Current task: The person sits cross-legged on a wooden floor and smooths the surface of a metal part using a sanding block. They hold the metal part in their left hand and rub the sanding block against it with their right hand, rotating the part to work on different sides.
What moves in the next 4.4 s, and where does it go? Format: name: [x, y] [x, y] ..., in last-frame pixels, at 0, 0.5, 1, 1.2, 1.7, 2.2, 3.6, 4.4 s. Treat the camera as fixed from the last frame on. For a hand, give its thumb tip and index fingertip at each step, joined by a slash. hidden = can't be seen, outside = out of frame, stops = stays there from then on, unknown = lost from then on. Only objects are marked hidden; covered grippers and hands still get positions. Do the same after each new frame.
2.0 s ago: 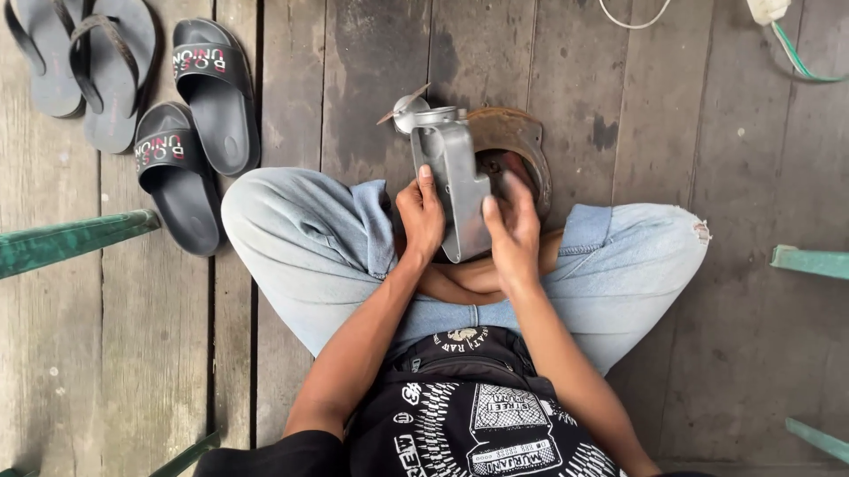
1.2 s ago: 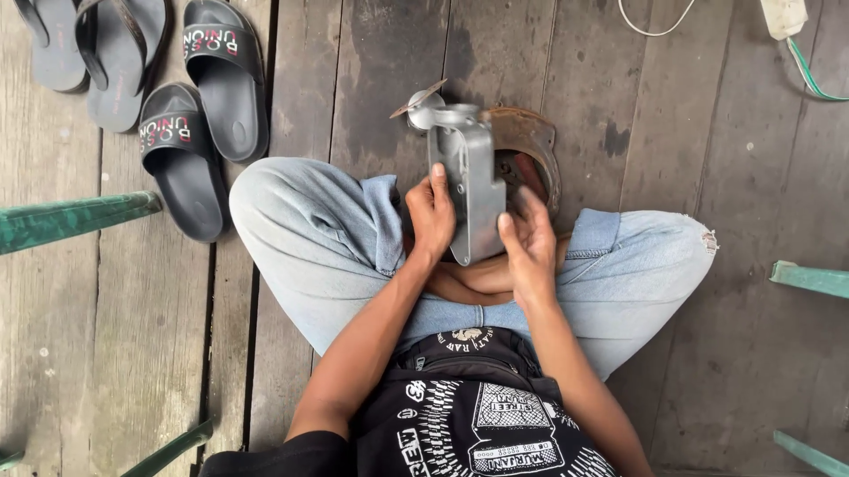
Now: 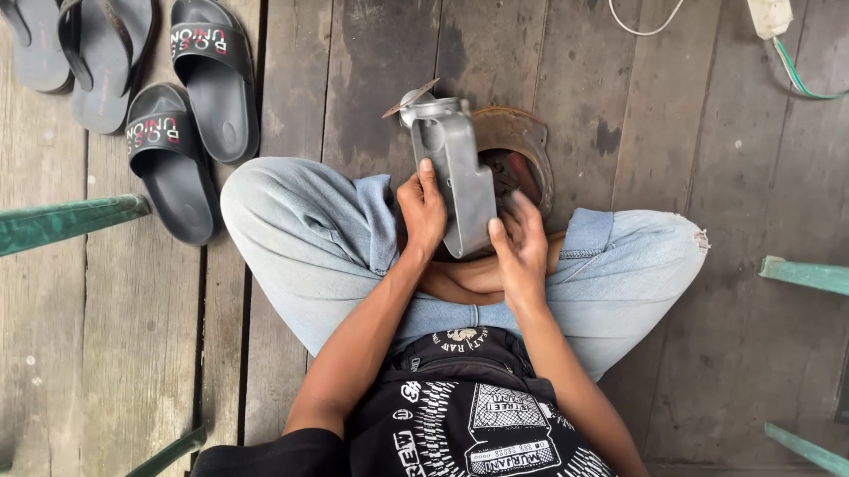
gray metal housing part: [458, 182] [458, 176] [457, 169] [457, 181] [449, 198] [461, 199] [479, 204] [488, 220]
left hand: [424, 163]/[436, 201] [427, 152]/[439, 192] [427, 141]/[435, 184] [428, 156]/[431, 188] [422, 169]/[426, 201] [428, 167]/[431, 208] [449, 175]/[450, 218] [465, 186]/[462, 229]
right hand: [492, 221]/[515, 192] [491, 199]/[514, 170] [487, 185]/[509, 156] [483, 206]/[509, 170] [469, 237]/[501, 196] [476, 228]/[519, 180] [482, 188]/[538, 148] [449, 263]/[511, 189]

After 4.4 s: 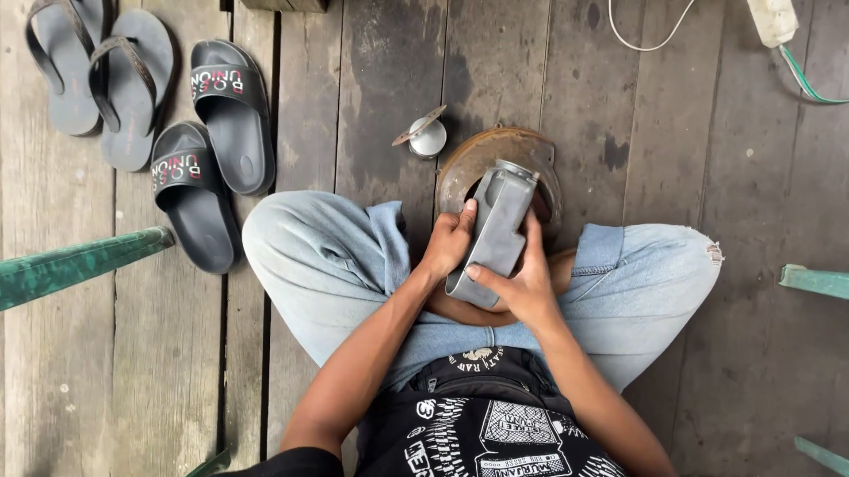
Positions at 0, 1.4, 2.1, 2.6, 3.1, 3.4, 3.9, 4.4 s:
gray metal housing part: [494, 233] [498, 250] [488, 244] [488, 242] [487, 219] [491, 231] [489, 220] [479, 213]
left hand: [471, 201]/[470, 242] [484, 216]/[472, 259] [471, 211]/[461, 251] [470, 210]/[459, 251] [457, 189]/[453, 230] [470, 197]/[462, 239] [460, 188]/[459, 229] [449, 185]/[450, 225]
right hand: [456, 275]/[515, 203] [501, 247]/[539, 197] [505, 236]/[525, 188] [506, 230]/[538, 180] [476, 235]/[531, 192] [479, 238]/[555, 197] [467, 258]/[543, 201] [470, 261]/[537, 197]

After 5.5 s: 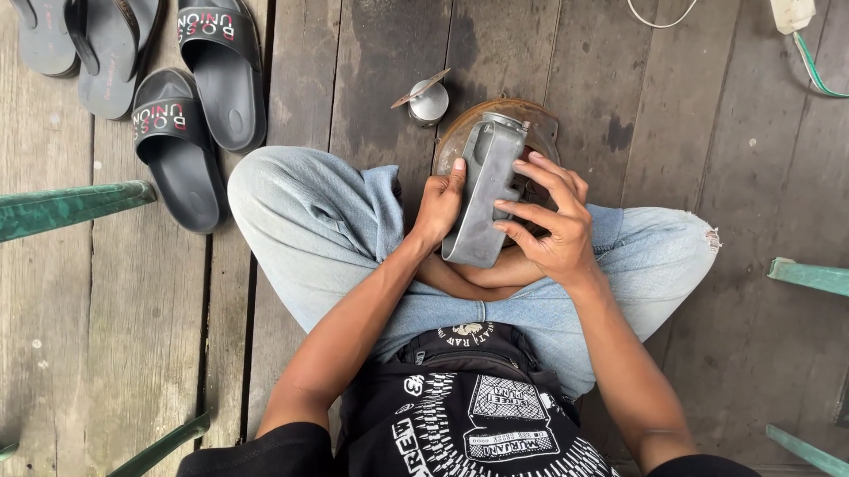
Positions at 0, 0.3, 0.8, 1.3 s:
right hand: [491, 221]/[493, 204] [500, 199]/[500, 199] [498, 214]/[496, 200] [506, 221]/[499, 210]

